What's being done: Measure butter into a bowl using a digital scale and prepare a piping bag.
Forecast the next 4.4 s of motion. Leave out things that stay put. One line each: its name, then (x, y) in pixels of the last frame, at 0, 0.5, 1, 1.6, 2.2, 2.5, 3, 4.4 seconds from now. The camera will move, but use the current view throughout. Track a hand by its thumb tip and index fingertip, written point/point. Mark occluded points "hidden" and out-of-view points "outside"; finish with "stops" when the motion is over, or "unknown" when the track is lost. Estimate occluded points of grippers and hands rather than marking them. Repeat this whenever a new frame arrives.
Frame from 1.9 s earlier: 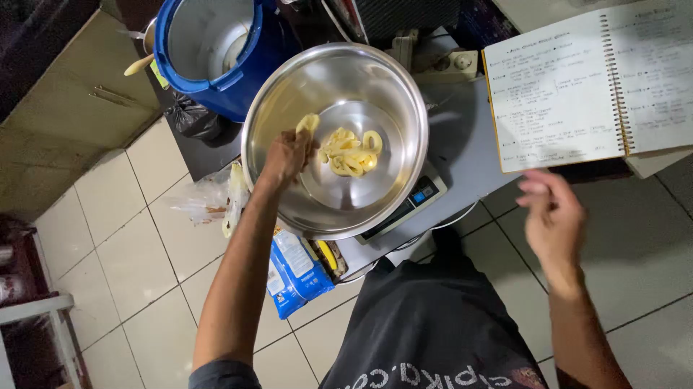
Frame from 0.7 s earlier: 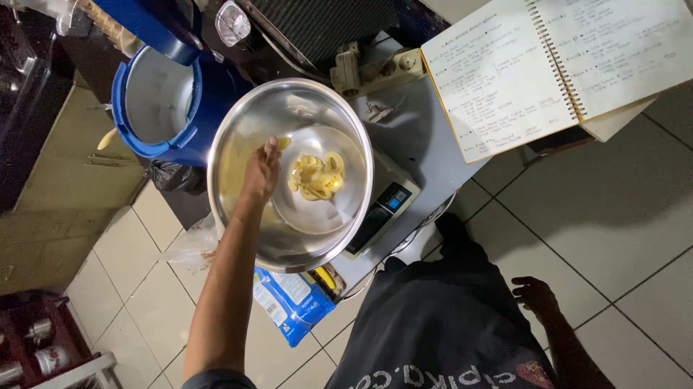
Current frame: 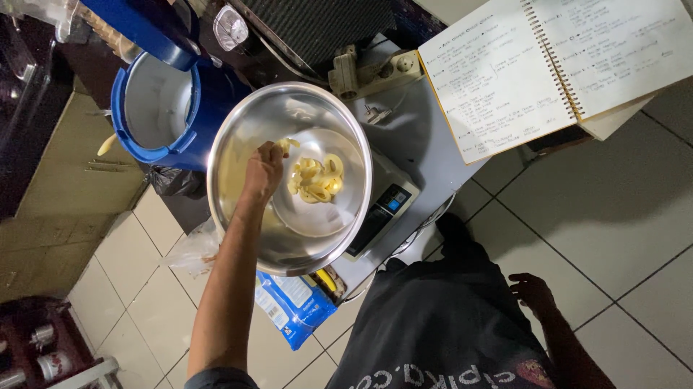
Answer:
clear piping bag with butter: (283, 146) (285, 139) (281, 138) (280, 140) (280, 154) (279, 157) (275, 162) (273, 181)
left hand: (279, 146)/(282, 153) (284, 145)/(287, 152) (282, 147)/(276, 139) (275, 136)/(278, 155) (275, 151)/(277, 155) (275, 154)/(276, 154) (277, 168)/(276, 162) (275, 177)/(267, 179)

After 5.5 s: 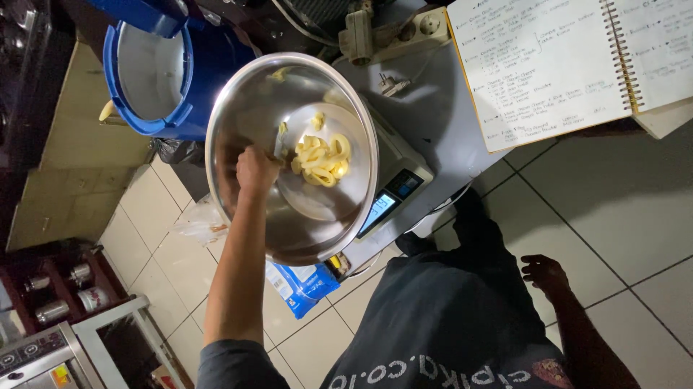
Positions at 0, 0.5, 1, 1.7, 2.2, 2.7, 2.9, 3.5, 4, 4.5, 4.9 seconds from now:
clear piping bag with butter: (276, 161) (262, 166) (275, 173) (250, 246) (331, 258) (280, 232) (237, 207) (190, 109) (181, 54) outside outside
left hand: (278, 162)/(267, 159) (265, 165)/(261, 162) (279, 181)/(279, 177) (254, 260)/(261, 248) (334, 268)/(338, 256) (280, 236)/(286, 229) (240, 212)/(248, 205) (191, 118)/(196, 112) (178, 54)/(190, 52) outside outside
right hand: (526, 263)/(521, 258) (526, 258)/(521, 254) (526, 261)/(522, 255) (495, 236)/(487, 233) (358, 276)/(367, 277) (292, 231)/(298, 233) (245, 201)/(251, 198) (194, 109)/(200, 106) (192, 58)/(198, 57) outside outside

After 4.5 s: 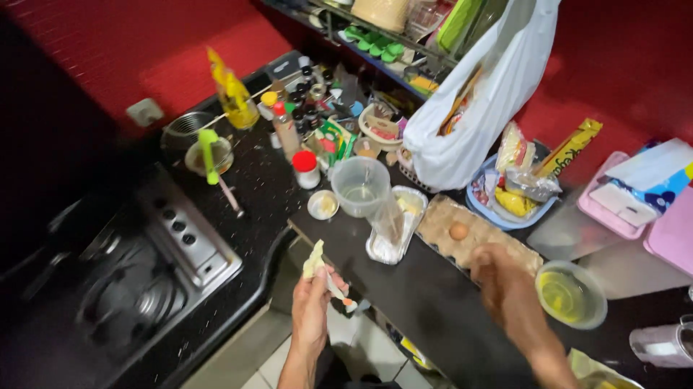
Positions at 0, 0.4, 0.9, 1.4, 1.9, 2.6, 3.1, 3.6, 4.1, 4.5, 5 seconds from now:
clear piping bag with butter: (317, 263) (301, 175) (317, 156) (318, 157) (325, 162) (357, 218) outside outside outside outside outside
red plastic dough scraper: hidden hidden hidden hidden (391, 20) (495, 350) outside outside outside outside hidden
dark blue rounded dough scraper: hidden hidden hidden hidden hidden (541, 315) outside outside outside outside outside
left hand: (319, 270)/(333, 270) (303, 181)/(312, 186) (317, 166)/(323, 169) (318, 164)/(326, 170) (325, 172)/(332, 176) (352, 247)/(349, 240) outside outside outside outside outside
right hand: (476, 264)/(472, 264) (461, 162)/(446, 134) (423, 46)/(412, 42) (431, 41)/(441, 35) (410, 0)/outside (540, 386)/(556, 364) outside outside outside unknown

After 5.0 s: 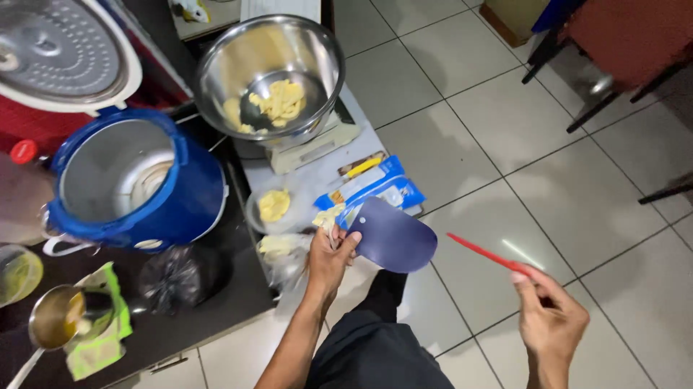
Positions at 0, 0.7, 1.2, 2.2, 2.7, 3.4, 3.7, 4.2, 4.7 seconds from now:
clear piping bag with butter: (327, 218) (391, 120) (419, 60) outside outside outside outside outside outside
red plastic dough scraper: (493, 256) (600, 131) (616, 86) (634, 36) (590, 75) (581, 46) (579, 37) (590, 8) (586, 12)
dark blue rounded dough scraper: (392, 234) (450, 112) (477, 52) outside (581, 29) (559, 3) outside stops
left hand: (359, 235)/(346, 231) (421, 124)/(404, 134) (445, 66)/(432, 75) outside outside outside outside/(538, 4) outside (532, 2)/(530, 7)
right hand: (514, 276)/(521, 263) (605, 130)/(601, 122) (623, 43)/(603, 55) (663, 4)/(654, 7) (607, 39)/(592, 56) (591, 5)/(590, 19) (553, 5)/(544, 19) outside outside

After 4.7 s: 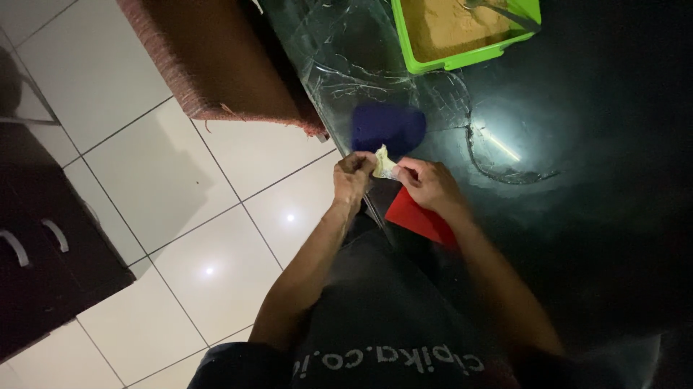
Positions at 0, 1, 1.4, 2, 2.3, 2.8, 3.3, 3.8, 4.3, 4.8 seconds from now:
clear piping bag with butter: (383, 163) (387, 164) (402, 151) (389, 158) (389, 160) (387, 162) (386, 155) (386, 162) (379, 163) (391, 148)
red plastic dough scraper: (419, 217) (417, 211) (426, 205) (424, 211) (422, 211) (425, 210) (437, 217) (432, 221) (424, 216) (422, 201)
left hand: (375, 157)/(375, 159) (376, 152)/(375, 152) (363, 146)/(360, 150) (378, 157)/(378, 156) (384, 155)/(383, 157) (378, 154)/(379, 155) (375, 145)/(376, 146) (375, 145)/(375, 143) (369, 144)/(368, 142) (383, 158)/(381, 160)
right hand: (395, 170)/(396, 170) (392, 161)/(396, 160) (408, 151)/(410, 151) (401, 159)/(402, 161) (400, 160)/(400, 159) (397, 161)/(397, 158) (407, 170)/(405, 149) (399, 176)/(400, 169) (393, 174)/(392, 162) (406, 153)/(404, 150)

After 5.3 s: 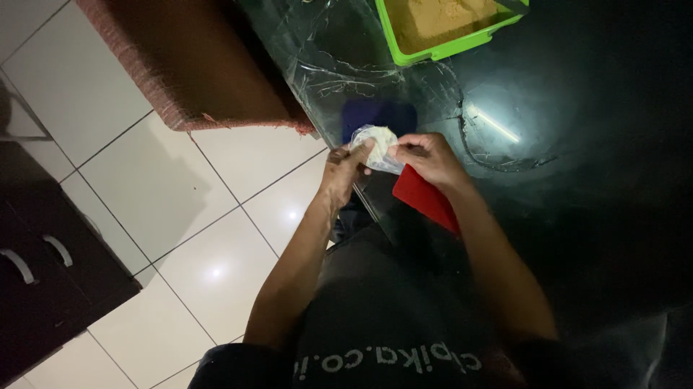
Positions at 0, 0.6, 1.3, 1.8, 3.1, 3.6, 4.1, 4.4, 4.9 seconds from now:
clear piping bag with butter: (378, 148) (377, 147) (375, 145) (366, 122) (382, 117) (373, 122) (376, 138) (384, 119) (378, 111)
red plastic dough scraper: (426, 199) (420, 200) (419, 196) (456, 181) (379, 145) (378, 135) (374, 128) (417, 124) (390, 140)
left hand: (370, 142)/(374, 147) (360, 139)/(365, 140) (350, 135)/(352, 138) (347, 131)/(337, 130) (384, 163)/(373, 163) (381, 171)/(373, 169) (379, 173)/(374, 175) (382, 168)/(376, 169) (381, 164)/(375, 153)
right hand: (393, 151)/(390, 150) (389, 151)/(387, 149) (393, 148)/(393, 151) (483, 122)/(455, 144) (388, 151)/(392, 145) (390, 137)/(385, 120) (389, 130)/(385, 124) (423, 126)/(430, 122) (388, 158)/(376, 136)

